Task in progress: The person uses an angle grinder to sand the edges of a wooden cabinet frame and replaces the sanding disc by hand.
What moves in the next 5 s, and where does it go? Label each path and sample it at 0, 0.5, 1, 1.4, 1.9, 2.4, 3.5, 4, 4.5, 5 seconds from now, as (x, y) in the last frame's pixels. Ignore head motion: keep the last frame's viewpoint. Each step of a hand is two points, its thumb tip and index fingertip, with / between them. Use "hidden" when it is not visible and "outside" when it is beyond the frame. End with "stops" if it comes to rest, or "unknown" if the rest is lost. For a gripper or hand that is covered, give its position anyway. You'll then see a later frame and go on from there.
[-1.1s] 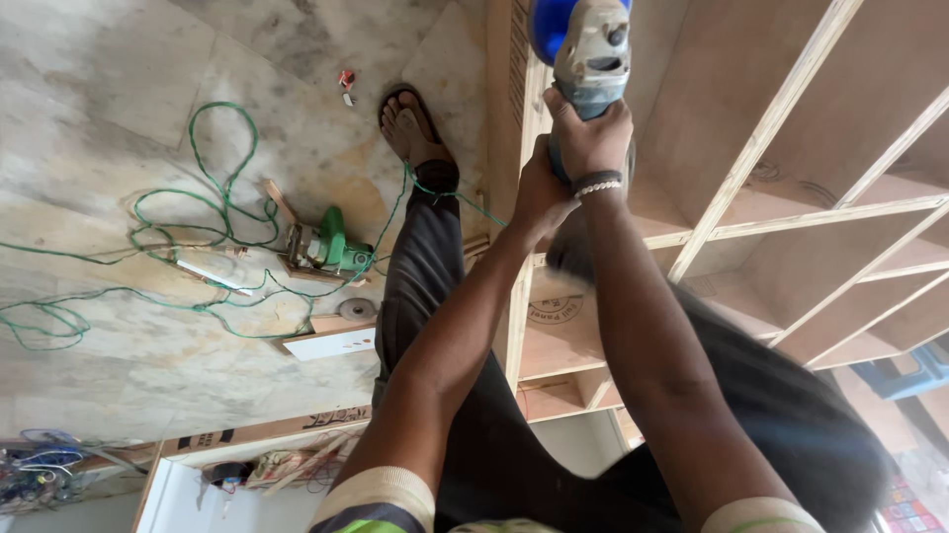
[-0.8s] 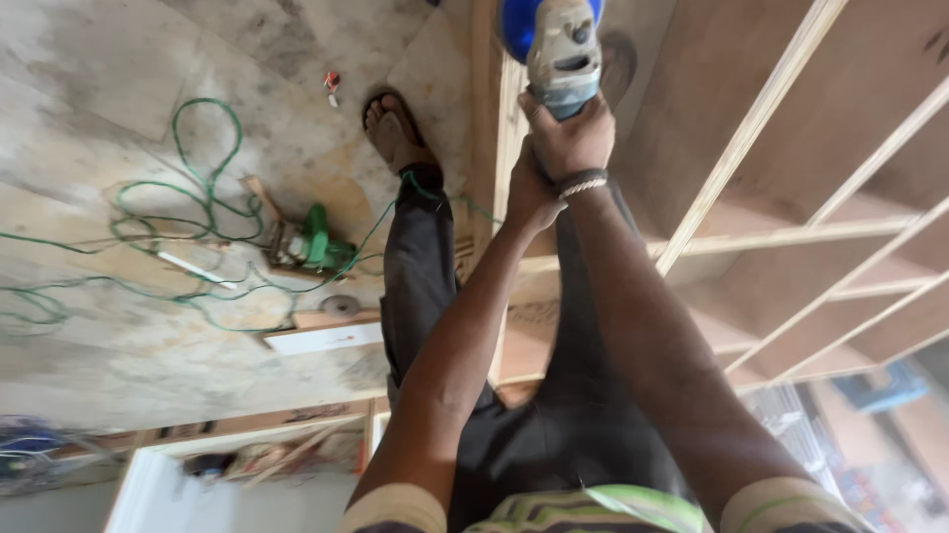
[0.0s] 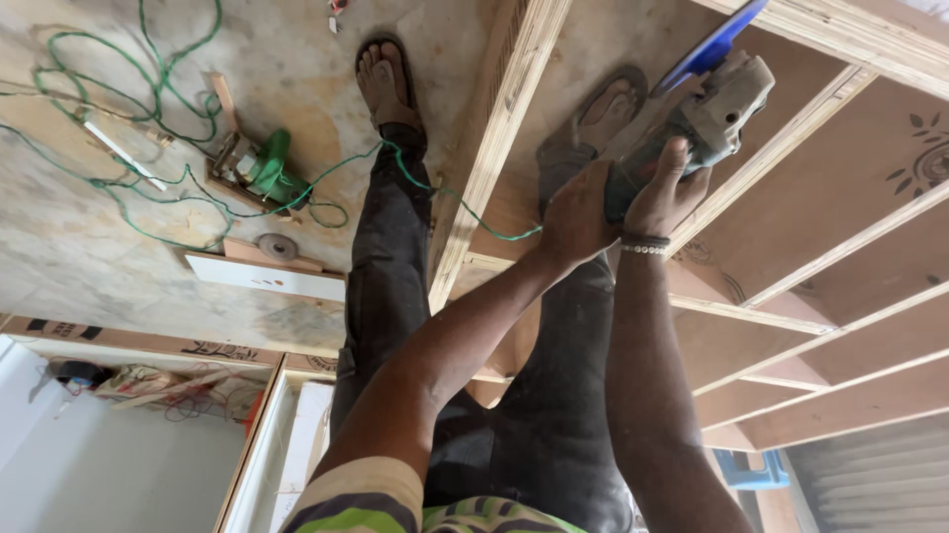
angle grinder with blue disc: (694, 126) (684, 90) (621, 66) (605, 56) (596, 72) (613, 67) (558, 51) (602, 50) (568, 41) (585, 47)
left hand: (642, 211)/(615, 162) (641, 213)/(612, 143) (621, 175)/(603, 124) (615, 173)/(599, 123) (618, 177)/(606, 139) (624, 175)/(606, 132) (603, 151)/(594, 126) (612, 157)/(600, 119) (607, 149)/(597, 118) (604, 153)/(596, 121)
right hand: (687, 141)/(683, 129) (640, 95)/(652, 94) (572, 76)/(605, 83) (557, 67)/(600, 71) (562, 82)/(598, 83) (566, 76)/(606, 73) (536, 60)/(581, 61) (556, 59)/(597, 61) (544, 55)/(585, 40) (547, 55)/(590, 51)

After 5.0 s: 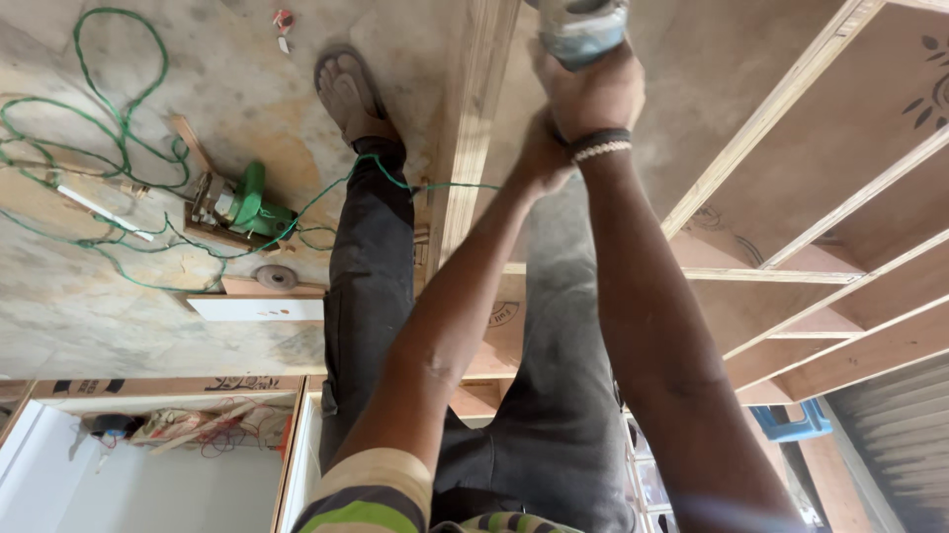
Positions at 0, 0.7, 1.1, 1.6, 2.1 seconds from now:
angle grinder with blue disc: (580, 33) (621, 49) (621, 39) (506, 28) (663, 68)
green power cord: (423, 187) (430, 198) (410, 199) (409, 208) (395, 218)
left hand: (606, 144)/(597, 111) (623, 152)/(611, 117) (607, 145)/(603, 114) (582, 151)/(568, 117) (616, 170)/(603, 131)
right hand: (537, 44)/(585, 37) (572, 55)/(602, 57) (569, 44)/(606, 45) (483, 49)/(533, 47) (607, 60)/(621, 64)

